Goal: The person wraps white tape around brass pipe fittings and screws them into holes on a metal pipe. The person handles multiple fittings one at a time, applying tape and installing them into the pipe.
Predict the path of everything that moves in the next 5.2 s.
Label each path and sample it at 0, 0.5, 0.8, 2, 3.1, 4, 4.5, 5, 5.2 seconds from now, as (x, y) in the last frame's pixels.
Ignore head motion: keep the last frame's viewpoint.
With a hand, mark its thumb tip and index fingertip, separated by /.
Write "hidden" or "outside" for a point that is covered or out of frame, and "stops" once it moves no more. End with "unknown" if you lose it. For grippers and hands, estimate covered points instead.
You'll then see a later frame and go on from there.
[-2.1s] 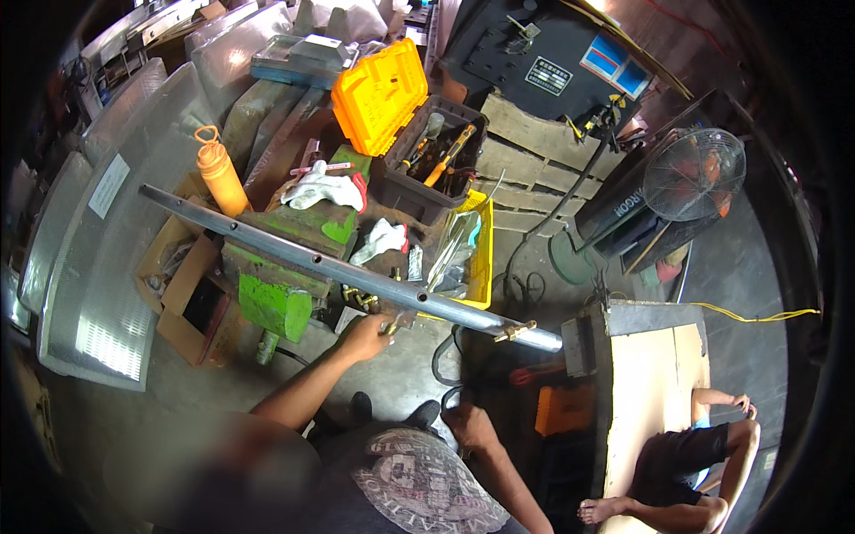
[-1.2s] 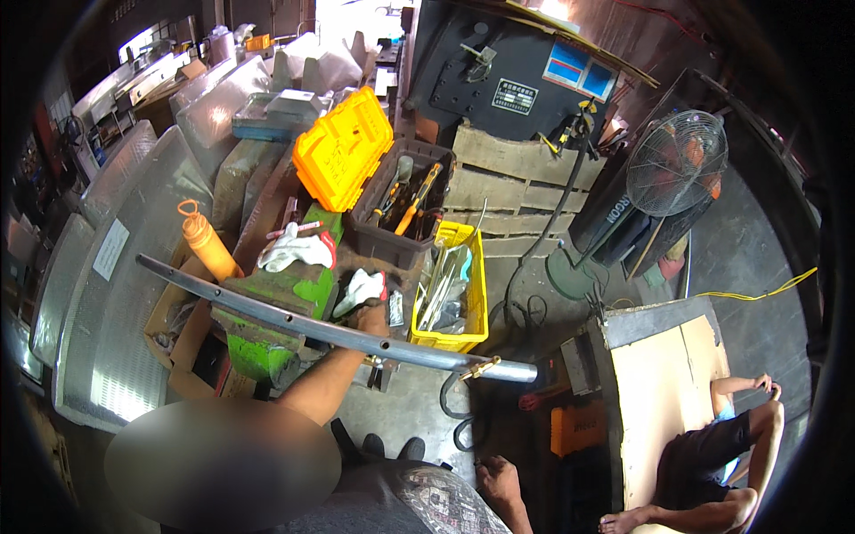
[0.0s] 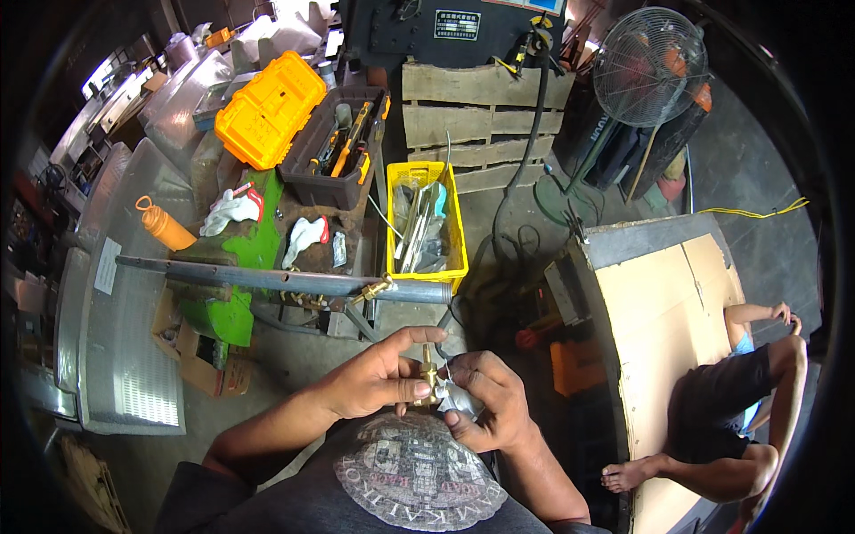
brass valve fitting: (429, 375) (434, 366) (433, 363) (396, 378) (358, 371) (370, 376) (386, 374) (411, 389) (407, 379)
roll of white thread seal tape: (461, 399) (458, 390) (455, 390) (442, 398) (425, 401) (433, 396) (432, 388) (440, 367) (434, 365)
left hand: (429, 389)/(442, 341) (439, 387)/(456, 340) (437, 394)/(456, 338) (411, 418)/(435, 337) (392, 394)/(381, 370) (401, 386)/(386, 368) (407, 376)/(401, 357) (404, 381)/(421, 360) (401, 379)/(414, 342)
right hand: (445, 414)/(446, 374) (433, 404)/(435, 378) (434, 401)/(432, 371) (419, 412)/(423, 389) (402, 422)/(414, 374) (420, 418)/(426, 376) (414, 393)/(424, 377) (419, 372)/(419, 368) (419, 372)/(418, 365)

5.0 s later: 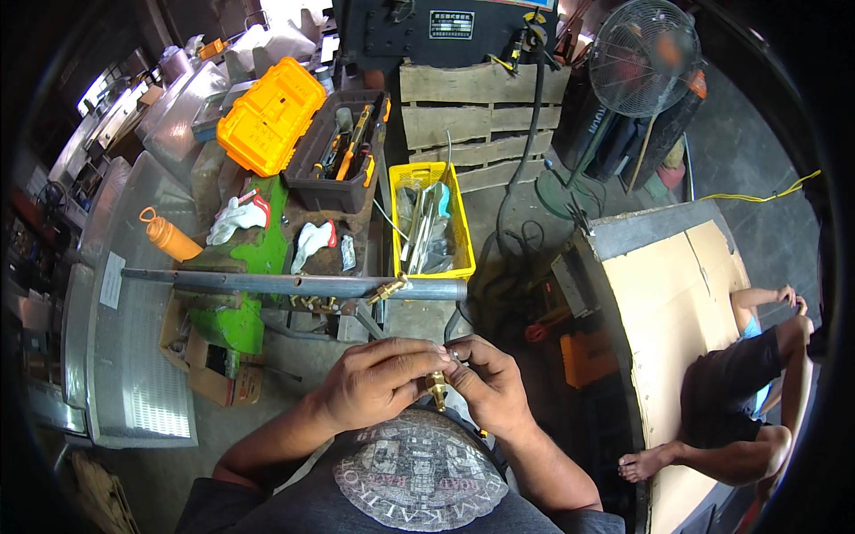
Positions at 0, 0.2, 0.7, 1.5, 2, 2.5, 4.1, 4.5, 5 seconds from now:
brass valve fitting: (437, 384) (432, 376) (425, 389) (404, 356) (408, 351) (421, 342) (438, 390) (422, 382) (422, 376)
roll of white thread seal tape: (461, 363) (454, 361) (452, 378) (439, 379) (441, 383) (445, 378) (456, 369) (437, 360) (448, 356)
left hand: (426, 378)/(443, 355) (422, 377)/(434, 339) (418, 376)/(427, 347) (413, 367)/(407, 342) (410, 372)/(411, 365) (411, 360)/(408, 340) (424, 385)/(440, 376) (417, 386)/(432, 379) (430, 392)/(429, 364)
right hand: (441, 369)/(440, 365) (440, 369)/(439, 362) (432, 384)/(436, 363) (432, 386)/(436, 338) (439, 379)/(429, 344) (431, 383)/(430, 354) (449, 384)/(437, 356) (433, 373)/(421, 363) (442, 382)/(439, 353)

